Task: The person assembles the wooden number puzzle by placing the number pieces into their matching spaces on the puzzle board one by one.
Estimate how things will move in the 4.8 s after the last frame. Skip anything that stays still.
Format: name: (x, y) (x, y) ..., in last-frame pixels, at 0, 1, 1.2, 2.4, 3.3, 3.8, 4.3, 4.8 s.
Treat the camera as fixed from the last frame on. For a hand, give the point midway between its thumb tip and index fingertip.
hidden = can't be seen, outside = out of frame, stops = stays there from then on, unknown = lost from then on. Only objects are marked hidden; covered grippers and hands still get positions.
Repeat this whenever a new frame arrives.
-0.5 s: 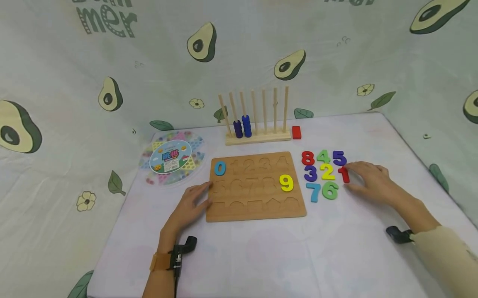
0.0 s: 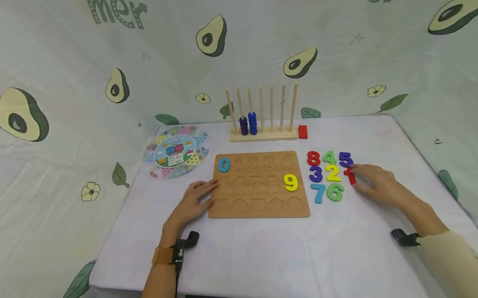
red wooden number 1: (350, 175) (342, 173) (336, 173) (312, 171) (298, 166) (292, 167) (283, 167) (274, 165)
right hand: (357, 181) (347, 178) (342, 177) (317, 175) (303, 170) (297, 171) (288, 171) (278, 170)

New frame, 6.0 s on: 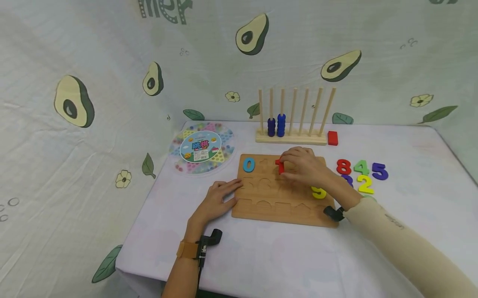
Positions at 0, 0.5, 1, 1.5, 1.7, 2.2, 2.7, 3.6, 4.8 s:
red wooden number 1: (281, 166) (274, 166) (269, 165) stops
right hand: (284, 170) (276, 170) (271, 167) (267, 168) (266, 168) (266, 169) (277, 170) (318, 178) (347, 186)

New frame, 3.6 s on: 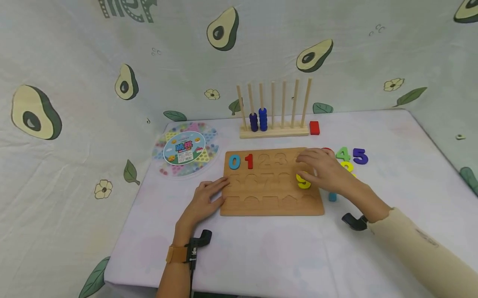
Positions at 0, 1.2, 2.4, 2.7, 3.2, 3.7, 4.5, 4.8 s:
right hand: (300, 170) (328, 176) (350, 171) (349, 173) (349, 176) (347, 178) (349, 173) (345, 171)

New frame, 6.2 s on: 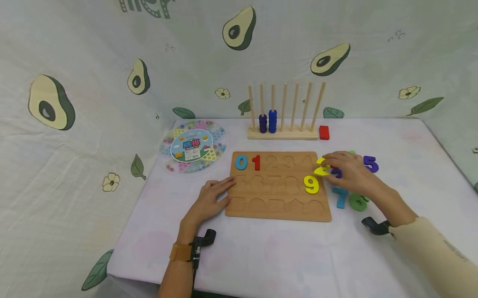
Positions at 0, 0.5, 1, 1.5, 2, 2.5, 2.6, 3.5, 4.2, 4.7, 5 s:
yellow wooden number 2: (322, 167) (313, 168) (305, 168) (299, 168) (290, 169) (283, 168) (282, 168) (275, 166) stops
right hand: (328, 174) (318, 175) (310, 175) (302, 176) (293, 177) (286, 176) (285, 175) (277, 173) (274, 168) (276, 169) (291, 171)

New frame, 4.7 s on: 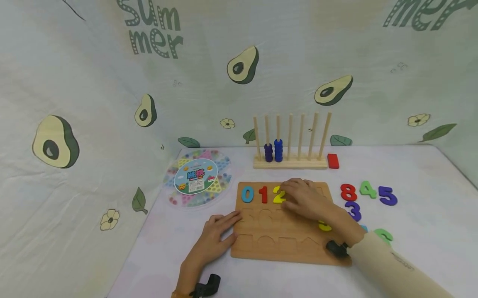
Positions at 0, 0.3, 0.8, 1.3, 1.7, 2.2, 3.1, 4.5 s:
purple wooden number 3: (353, 211) (353, 211) (353, 211) (353, 211) (357, 211) (356, 211) (349, 203) (322, 194)
right hand: (284, 199) (299, 201) (339, 204) (356, 212) (359, 216) (357, 216) (352, 209) (324, 199)

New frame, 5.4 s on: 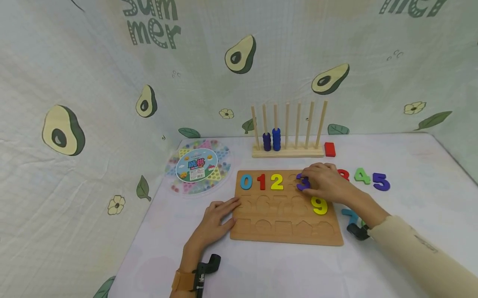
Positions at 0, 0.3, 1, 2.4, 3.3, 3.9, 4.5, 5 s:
right hand: (305, 187) (301, 186) (298, 186) (314, 188) (348, 186) (357, 180) (365, 179) (366, 178)

